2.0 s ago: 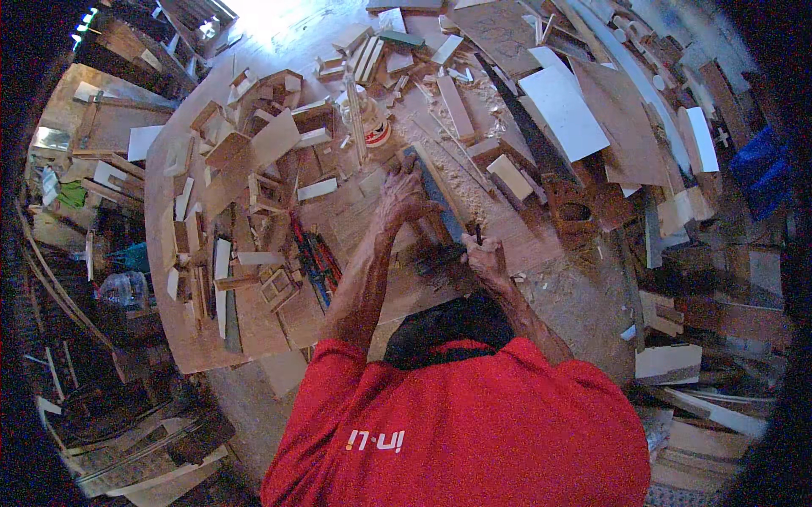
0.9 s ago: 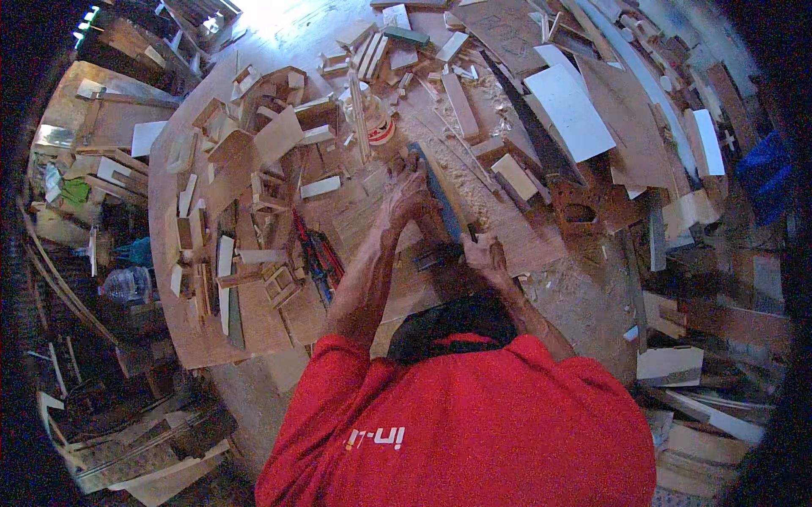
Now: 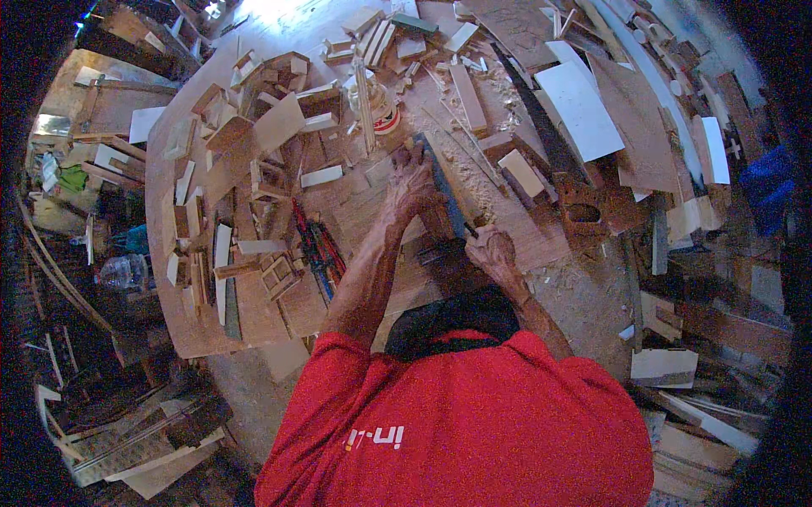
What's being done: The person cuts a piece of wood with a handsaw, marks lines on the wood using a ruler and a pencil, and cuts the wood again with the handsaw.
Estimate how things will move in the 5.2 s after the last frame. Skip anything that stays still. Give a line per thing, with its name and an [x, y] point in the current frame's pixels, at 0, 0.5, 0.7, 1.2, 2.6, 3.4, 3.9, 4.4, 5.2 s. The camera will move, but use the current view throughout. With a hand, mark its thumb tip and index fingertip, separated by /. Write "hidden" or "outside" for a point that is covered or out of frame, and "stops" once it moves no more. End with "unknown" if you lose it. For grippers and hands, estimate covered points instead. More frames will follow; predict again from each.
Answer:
try square with blue steel blade: [447, 199] [447, 197] [447, 195] [446, 195] [445, 194] [437, 183] [437, 189] [448, 191] [334, 235]
dark pencil: [472, 231] [500, 189] [485, 169] [459, 155] [459, 153] [459, 186] [332, 227] [319, 227] hidden
left hand: [441, 199]/[425, 153] [431, 179]/[426, 153] [429, 178]/[426, 152] [432, 179]/[429, 157] [434, 181]/[430, 155] [447, 206]/[445, 188] [340, 231]/[336, 228] [326, 232]/[317, 225] [300, 272]/[298, 267]
right hand: [470, 243]/[477, 243] [508, 179]/[509, 175] [480, 158]/[476, 155] [454, 154]/[457, 152] [453, 156]/[457, 148] [456, 208]/[466, 207] [419, 245]/[423, 229] [457, 250]/[444, 233] [350, 281]/[340, 273]

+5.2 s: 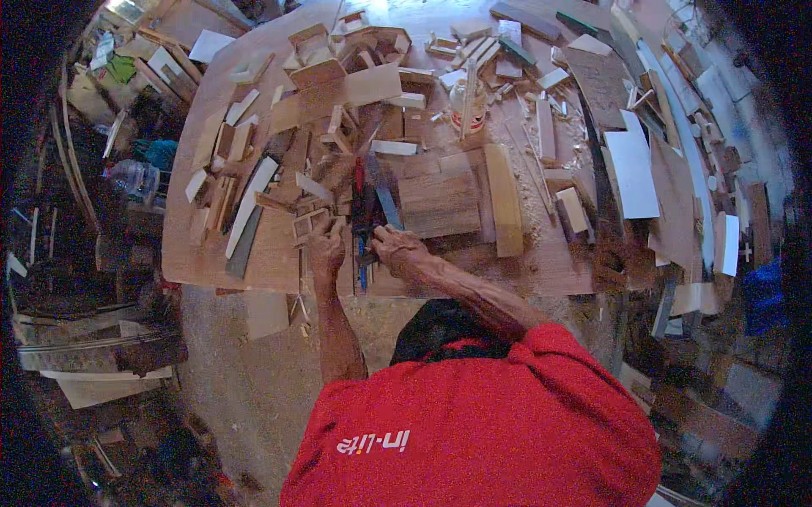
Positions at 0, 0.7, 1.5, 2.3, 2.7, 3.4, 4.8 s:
bunch of thin wooden strips: [538, 177] [538, 177] hidden [552, 197] [552, 185] [528, 184] [363, 181]
left hand: [339, 229]/[337, 224] [349, 229]/[345, 226] [499, 210]/[496, 199] [547, 201]/[552, 203] [548, 202]/[551, 205] [531, 209]/[535, 211] [367, 201]/[356, 197]
right hand: [384, 255]/[376, 245] [530, 203]/[543, 191] [539, 210]/[543, 208] [552, 226]/[550, 227] [563, 226]/[564, 228] [542, 236]/[542, 234] [525, 254]/[525, 253]

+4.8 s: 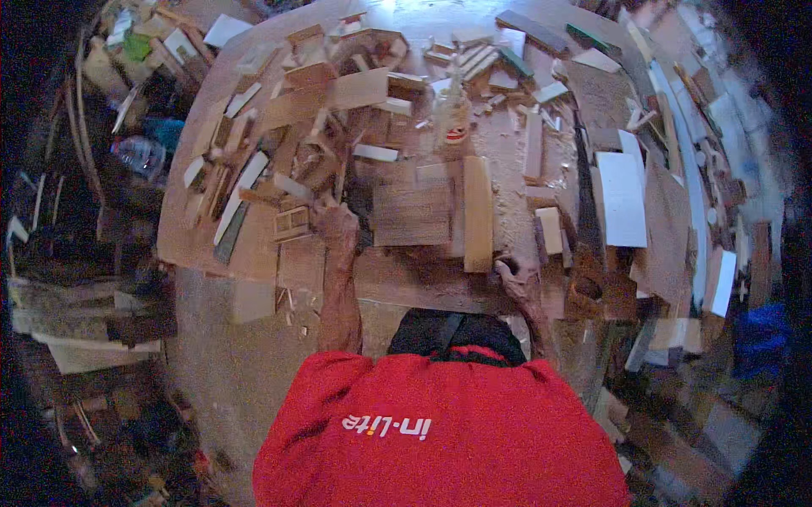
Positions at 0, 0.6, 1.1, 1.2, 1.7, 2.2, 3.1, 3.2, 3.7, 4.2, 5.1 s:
light wooden plank: [477, 213] [478, 214] [480, 214] [480, 214] [489, 211] [493, 208] [493, 219] [493, 219] [495, 220] [494, 212] [490, 211]
handsaw with wooden handle: [587, 218] [587, 218] [587, 218] [587, 218] [587, 218] [587, 218] [587, 218] [587, 218] [587, 218] [588, 222] [538, 265]
bunch of thin wooden strips: [343, 184] [338, 211] stops
left hand: [345, 203]/[335, 198] [457, 238]/[461, 214] [454, 247]/[468, 212] [455, 250]/[472, 215] [468, 258]/[479, 217] [481, 265]/[486, 215] [482, 251]/[483, 200] [479, 251]/[481, 202] [481, 252]/[485, 200] [483, 219]/[483, 203] [475, 227]/[476, 195]
right hand: [499, 270]/[501, 269] [517, 270]/[519, 268] [538, 250]/[554, 238] [538, 249]/[554, 238] [534, 257]/[551, 245] [501, 253]/[509, 235] [504, 272]/[509, 260] [517, 272]/[523, 260] [567, 302]/[584, 286] [564, 291]/[584, 278] [544, 341]/[551, 339]

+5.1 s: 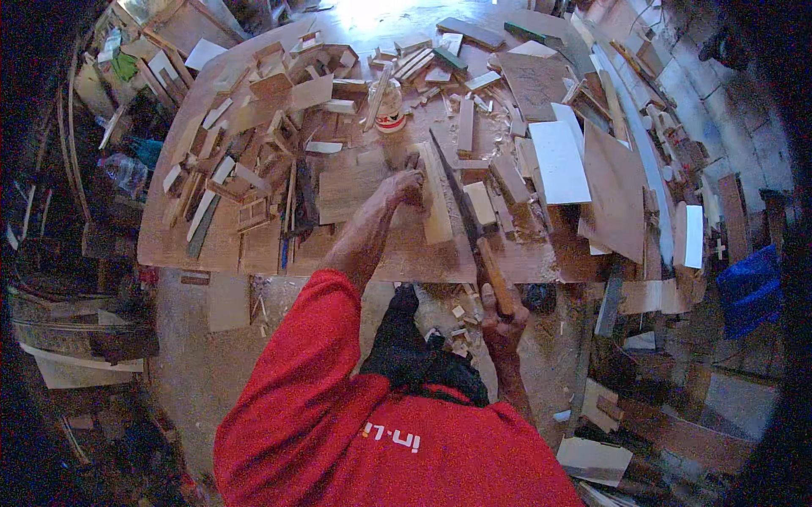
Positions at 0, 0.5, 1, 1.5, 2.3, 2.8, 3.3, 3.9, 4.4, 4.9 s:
handsaw with wooden handle: [469, 222] [462, 226] [456, 230] [457, 232] [453, 237] [448, 235] [449, 236] [457, 236] stops
left hand: [421, 211]/[421, 182] [419, 212]/[419, 163] [417, 205]/[420, 166] [422, 201]/[424, 153] [422, 195]/[418, 145] [424, 193]/[416, 150] [419, 184]/[413, 167] [419, 188]/[415, 144] [419, 196]/[414, 143] [421, 189]/[417, 145]
right hand: [488, 300]/[498, 298] [478, 304]/[490, 297] [468, 315]/[478, 305] [464, 317]/[472, 309] [459, 318]/[470, 309] [455, 320]/[468, 293] [451, 323]/[464, 299] [459, 321]/[476, 292] [467, 309]/[477, 298] [465, 305]/[473, 295]

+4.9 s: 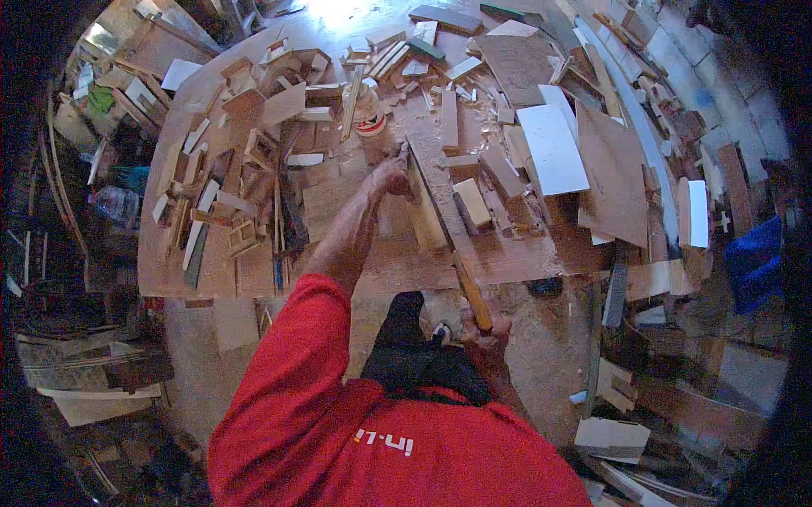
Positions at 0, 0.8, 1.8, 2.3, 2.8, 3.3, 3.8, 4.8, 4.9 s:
handsaw with wooden handle: [449, 238] [452, 228] [446, 220] [447, 223] [450, 231] [445, 218] [450, 239] [448, 224] [456, 246]
left hand: [410, 191]/[402, 145] [414, 202]/[405, 149] [421, 197]/[412, 176] [417, 201]/[412, 186] [417, 194]/[414, 180] [417, 195]/[412, 191] stops
right hand: [465, 313]/[473, 301] [466, 300]/[472, 299] [457, 289]/[467, 274] [463, 299]/[472, 287] [462, 297]/[471, 289] [464, 298]/[472, 296] [466, 302]/[474, 294] [471, 307]/[478, 301] [474, 309]/[479, 302]

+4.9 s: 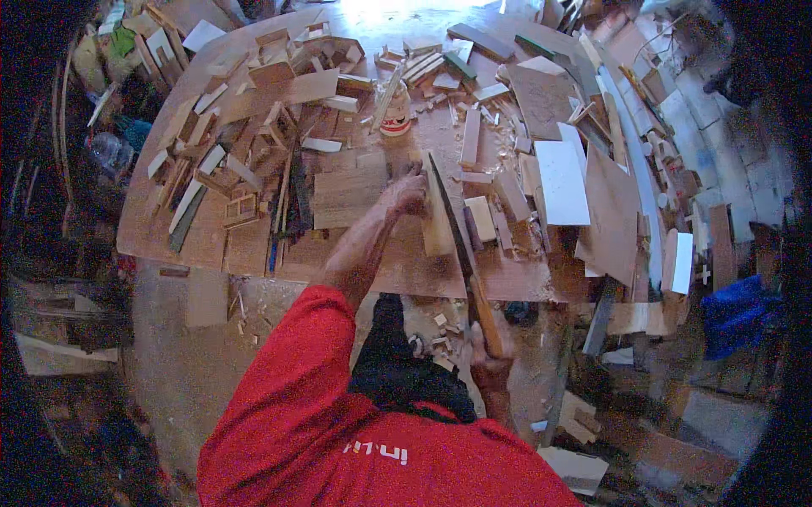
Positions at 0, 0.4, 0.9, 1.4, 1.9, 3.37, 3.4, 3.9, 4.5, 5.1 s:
handsaw with wooden handle: [464, 256] [462, 244] [465, 266] [462, 258] [461, 246] [462, 249] [462, 248] [457, 237] [463, 250] [459, 268]
left hand: [421, 208]/[417, 196] [421, 210]/[415, 202] [421, 209]/[412, 198] [420, 210]/[417, 199] [419, 213]/[422, 183] [424, 214]/[418, 180] [422, 217]/[419, 178] [423, 223]/[418, 175] [419, 219]/[417, 182] [419, 242]/[420, 199]
right hand: [472, 319]/[477, 314] [470, 322]/[477, 315] [469, 327]/[479, 320] [470, 329]/[477, 319] [469, 333]/[476, 322] [472, 321]/[477, 318] [468, 321]/[475, 320] [469, 309]/[474, 312] [473, 318]/[478, 319] [461, 340]/[465, 340]

